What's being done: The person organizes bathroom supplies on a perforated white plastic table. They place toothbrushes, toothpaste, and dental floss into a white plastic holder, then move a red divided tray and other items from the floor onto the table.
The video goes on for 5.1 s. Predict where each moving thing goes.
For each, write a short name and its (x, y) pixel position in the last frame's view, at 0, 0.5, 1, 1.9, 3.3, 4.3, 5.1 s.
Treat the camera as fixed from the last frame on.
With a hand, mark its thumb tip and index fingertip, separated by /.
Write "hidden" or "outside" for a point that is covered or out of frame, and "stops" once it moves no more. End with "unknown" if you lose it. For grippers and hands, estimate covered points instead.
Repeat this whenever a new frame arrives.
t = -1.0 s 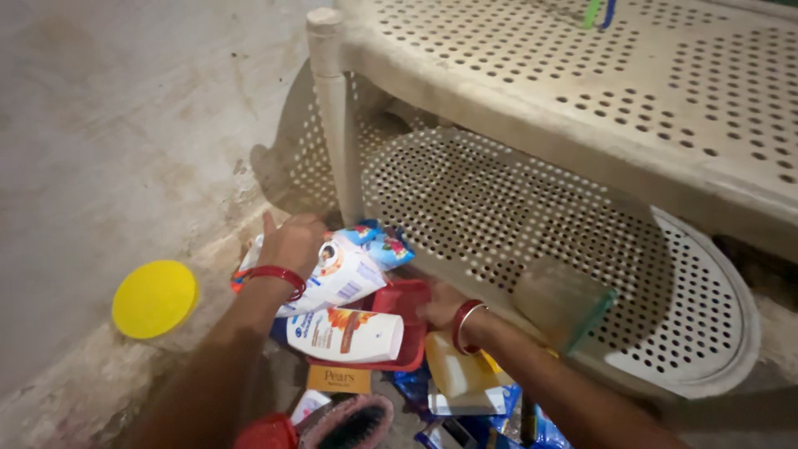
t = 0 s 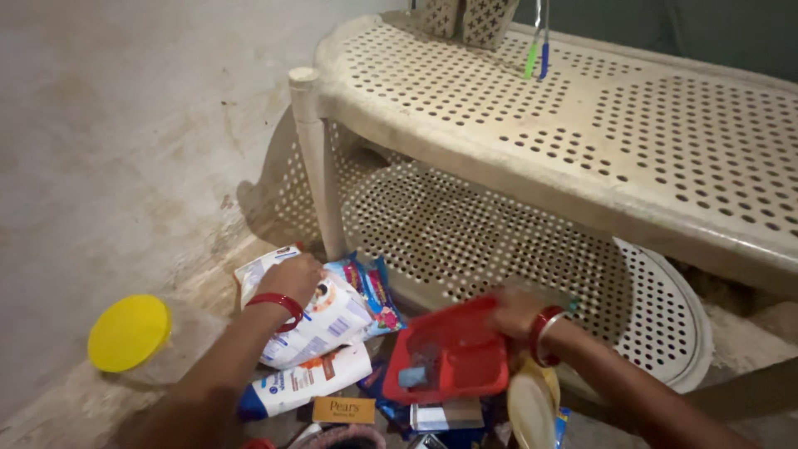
red divided plastic tray: (449, 352) (454, 336) (654, 77) (669, 81) (624, 111) (622, 106) (625, 102)
small blue soap piece: (413, 377) (379, 369) (581, 59) (594, 97) hidden (647, 39) (570, 94)
white printed plastic packet: (309, 312) (292, 240) stops
left hand: (322, 277)/(317, 277) (369, 274)/(373, 267) (503, 179)/(493, 127) (551, 123)/(552, 49) (556, 131)/(543, 105) (556, 130)/(544, 103) (568, 132)/(547, 104)
right hand: (491, 323)/(487, 313) (569, 307)/(524, 277) (773, 99)/(767, 66) (757, 110)/(796, 60) (566, 118)/(552, 107) (665, 32)/(651, 20) (669, 31)/(681, 12)

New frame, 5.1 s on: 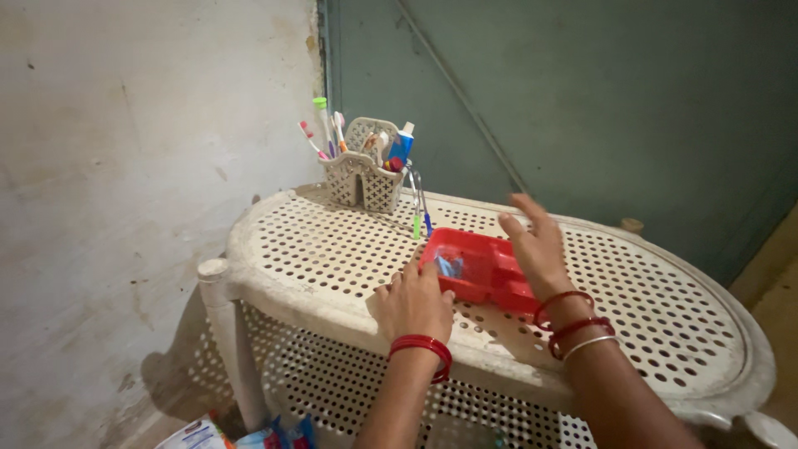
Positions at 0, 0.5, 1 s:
red divided plastic tray: (486, 269) (511, 258) (770, 227)
small blue soap piece: (445, 266) (456, 259) (712, 191)
left hand: (450, 296)/(430, 274) (453, 293)/(444, 275) (557, 295)/(517, 251)
right hand: (503, 217)/(510, 199) (565, 256)/(560, 241) outside

